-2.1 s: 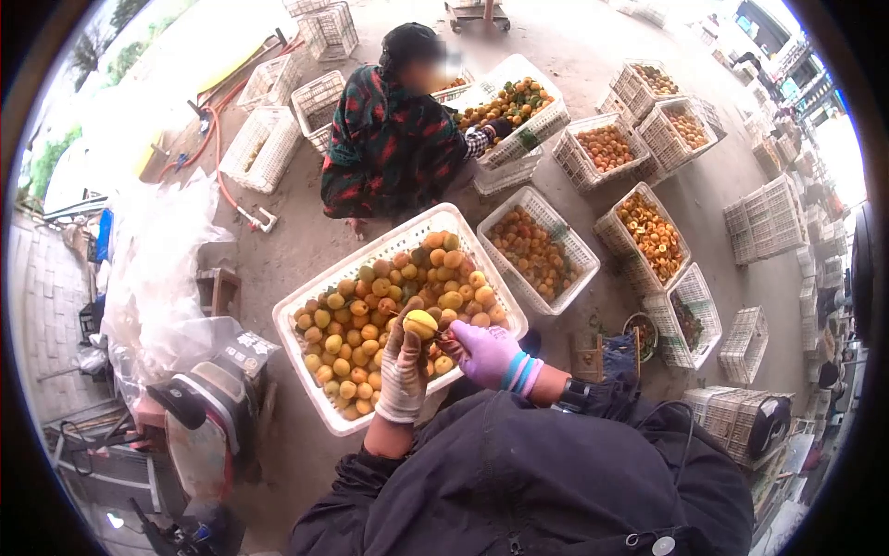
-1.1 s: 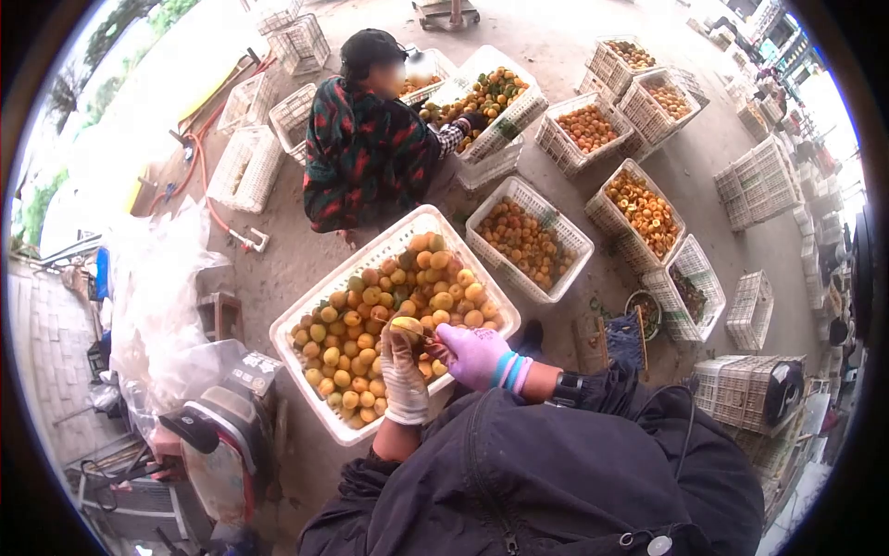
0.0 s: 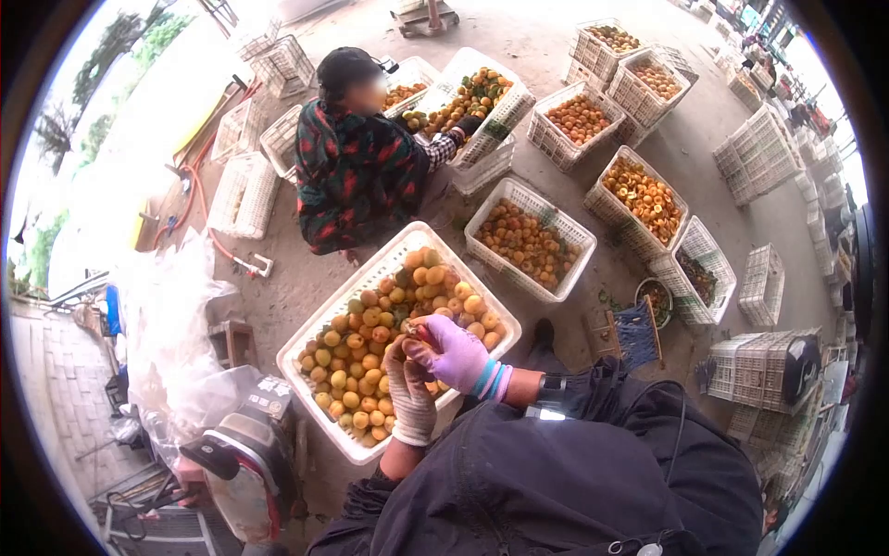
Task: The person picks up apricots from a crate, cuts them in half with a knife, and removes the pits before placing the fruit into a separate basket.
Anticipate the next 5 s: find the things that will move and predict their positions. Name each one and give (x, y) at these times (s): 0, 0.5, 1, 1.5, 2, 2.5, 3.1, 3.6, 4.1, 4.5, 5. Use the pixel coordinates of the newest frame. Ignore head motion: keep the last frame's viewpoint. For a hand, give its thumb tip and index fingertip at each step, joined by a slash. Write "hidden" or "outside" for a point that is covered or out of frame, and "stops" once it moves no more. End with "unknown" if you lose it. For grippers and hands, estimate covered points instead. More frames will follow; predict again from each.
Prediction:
small knife with red handle: (415, 329) (381, 359) (428, 310) (421, 314) (416, 329) (427, 335) (437, 336) (442, 335) (436, 343) (425, 358) (422, 394)
yellow-orange apricot: (410, 346) (404, 366) (411, 359) (412, 356) (415, 358) hidden hidden hidden (407, 375) (424, 378) (412, 371)
left hand: (413, 356)/(408, 332) (409, 357)/(423, 336) (372, 348)/(403, 338) (390, 350)/(409, 355) (392, 344)/(414, 356) (415, 362)/(407, 365) (422, 371)/(405, 379) (401, 363)/(402, 366) (403, 369)/(412, 357) (405, 372)/(422, 361) (425, 381)/(431, 365)
right hand: (408, 338)/(412, 322) (402, 363)/(408, 351) (432, 316)/(425, 324) (424, 341)/(420, 330) (420, 353)/(414, 340) (429, 357)/(427, 348) (436, 355)/(437, 353) (440, 352)/(443, 349) (434, 361)/(438, 355) (431, 381)/(426, 357) (432, 404)/(414, 377)

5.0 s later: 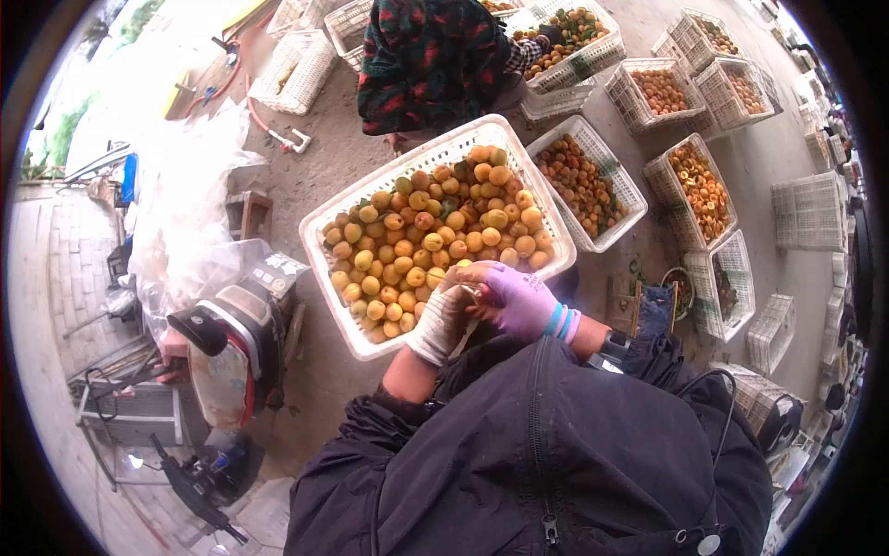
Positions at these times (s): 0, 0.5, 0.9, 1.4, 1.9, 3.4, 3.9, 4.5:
small knife with red handle: (471, 289) (476, 243) (489, 222) (637, 227) hidden (484, 209) (477, 253) (474, 259)
yellow-orange apricot: (462, 262) (449, 251) (484, 246) (627, 242) hidden hidden hidden hidden
left hand: (475, 276)/(484, 261) (449, 249)/(441, 236) (482, 251)/(486, 242) (541, 263)/(533, 254) (485, 253)/(476, 245) (463, 236)/(456, 213) (460, 241)/(447, 219) (471, 255)/(447, 225)
right hand: (478, 304)/(467, 266) (479, 267)/(479, 234) (494, 253)/(498, 220) (631, 232)/(629, 231) (719, 210)/(718, 208) (491, 223)/(492, 227) (490, 261)/(500, 255) (487, 269)/(498, 262)

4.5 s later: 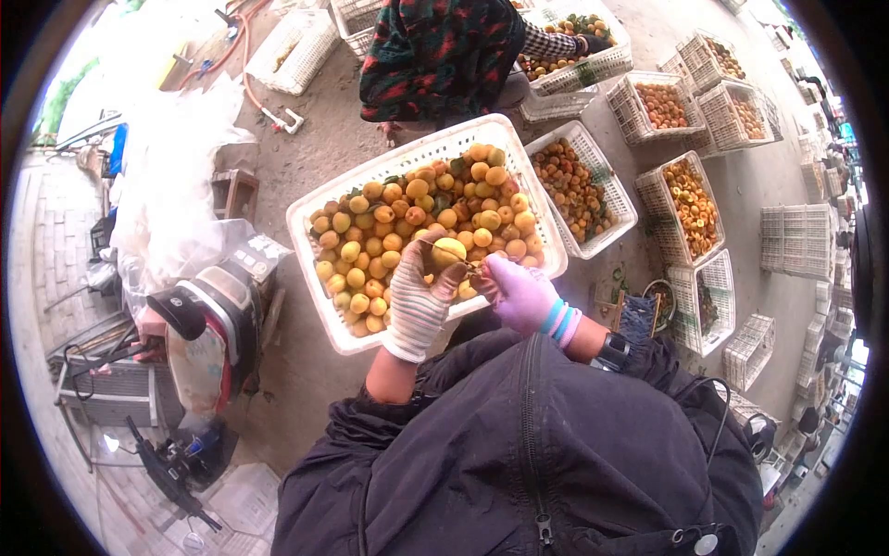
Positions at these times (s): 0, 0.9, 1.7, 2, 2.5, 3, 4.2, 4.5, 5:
small knife with red handle: (468, 264) (467, 259) (488, 248) (470, 226) (456, 257) (487, 207) (434, 267) (469, 247) (536, 226)
yellow apricot: (447, 253) (447, 246) (426, 245) (465, 249) (462, 252) (459, 255) (441, 292) (393, 272) (524, 251)
left hand: (467, 261)/(444, 227) (445, 245)/(449, 223) (406, 234)/(443, 232) (468, 249)/(463, 221) (439, 241)/(473, 236) (460, 243)/(466, 242) (439, 263)/(459, 269) (408, 253)/(403, 253) (539, 256)/(525, 224)
right hand: (481, 275)/(492, 268) (485, 272)/(487, 264) (493, 270)/(503, 261) (472, 245)/(473, 233) (453, 263)/(465, 252) (490, 227)/(475, 223) (457, 283)/(457, 264) (476, 268)/(482, 248) (540, 236)/(517, 240)

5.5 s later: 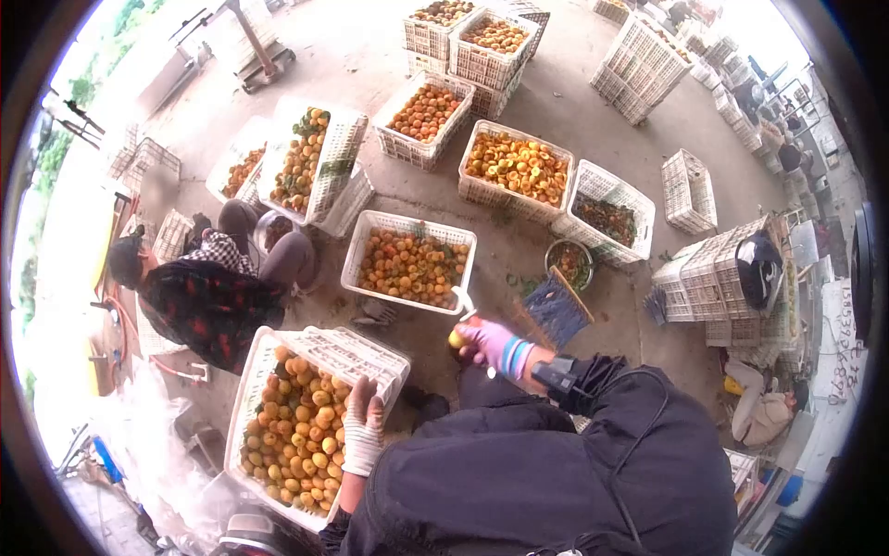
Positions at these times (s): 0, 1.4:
small knife with red handle: (467, 310) (346, 443)
left hand: (380, 393)/(366, 373) outside
right hand: (460, 320)/(459, 324) (344, 447)/(339, 440)

